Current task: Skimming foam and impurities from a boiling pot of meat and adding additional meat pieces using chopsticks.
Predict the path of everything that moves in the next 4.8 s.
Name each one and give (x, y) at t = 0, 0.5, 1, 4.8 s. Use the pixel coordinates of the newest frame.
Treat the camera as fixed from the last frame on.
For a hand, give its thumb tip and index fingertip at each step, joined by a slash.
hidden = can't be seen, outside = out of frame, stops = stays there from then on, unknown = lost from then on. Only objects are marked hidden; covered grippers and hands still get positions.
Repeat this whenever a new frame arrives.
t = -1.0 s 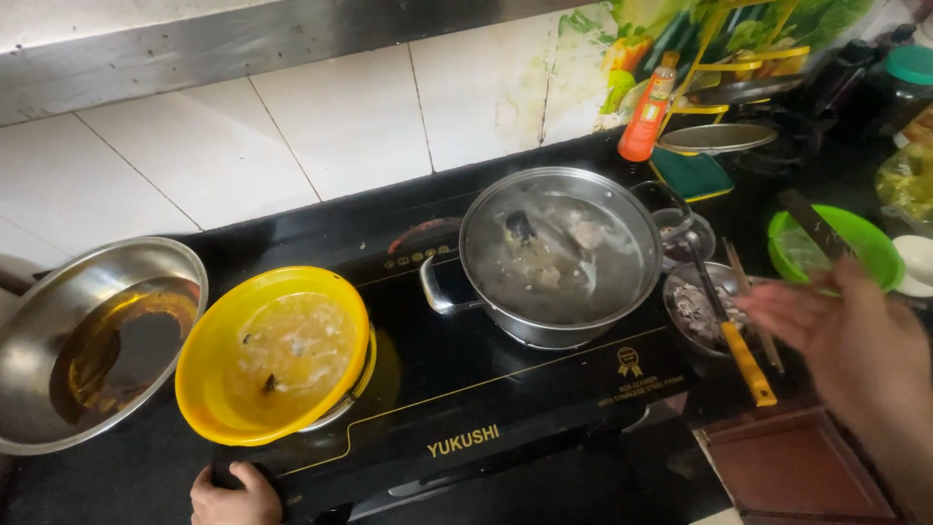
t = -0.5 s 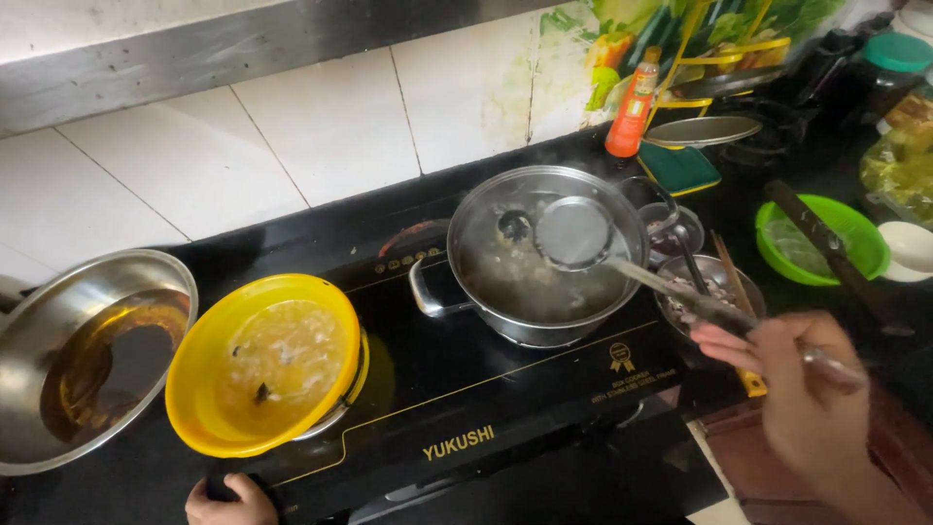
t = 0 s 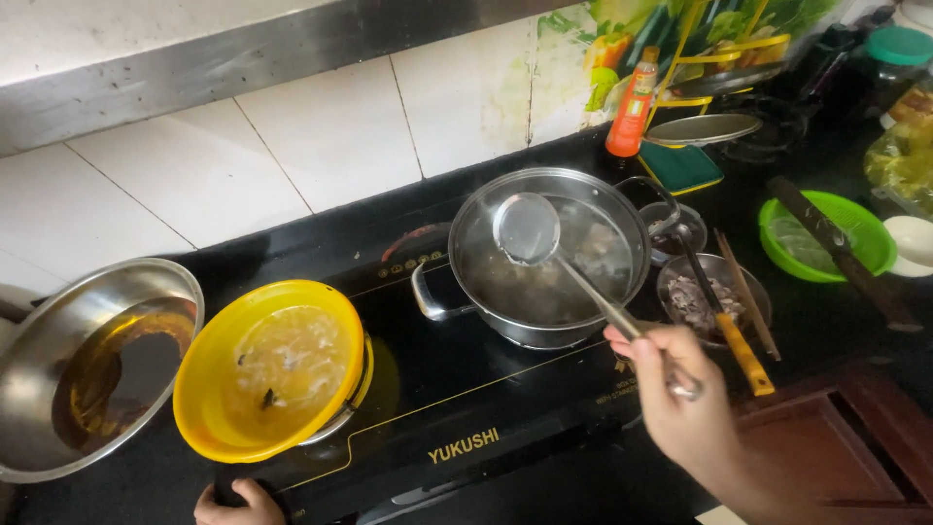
metal skimmer ladle: (595, 296) (549, 305) (579, 306) (622, 285)
right hand: (636, 348)/(632, 348) (582, 365)/(574, 360) (639, 324)/(629, 341) (635, 320)/(640, 323)

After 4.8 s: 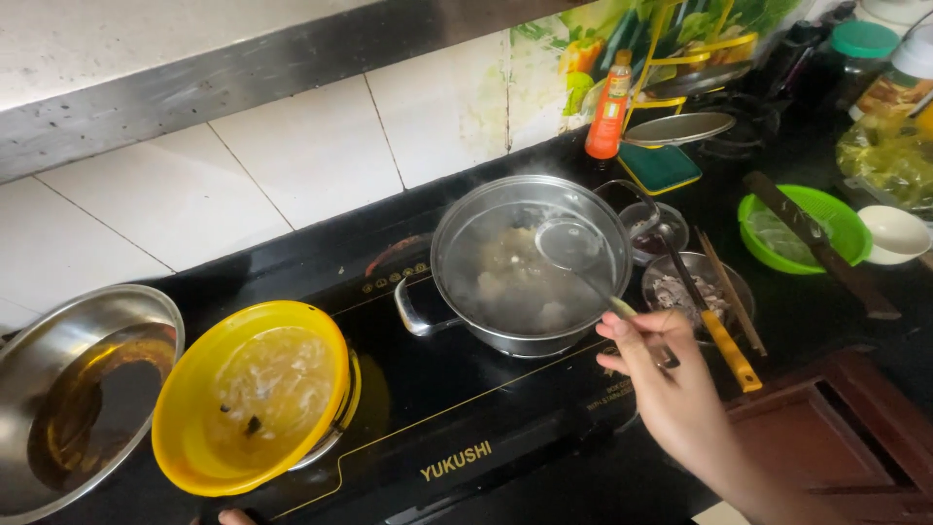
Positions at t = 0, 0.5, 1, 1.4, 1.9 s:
metal skimmer ladle: (604, 295) (592, 272) (564, 269) (572, 296) (301, 433)
right hand: (618, 330)/(624, 332) (615, 291)/(610, 300) (592, 306)/(600, 314) (614, 340)/(625, 340) (352, 449)/(355, 452)

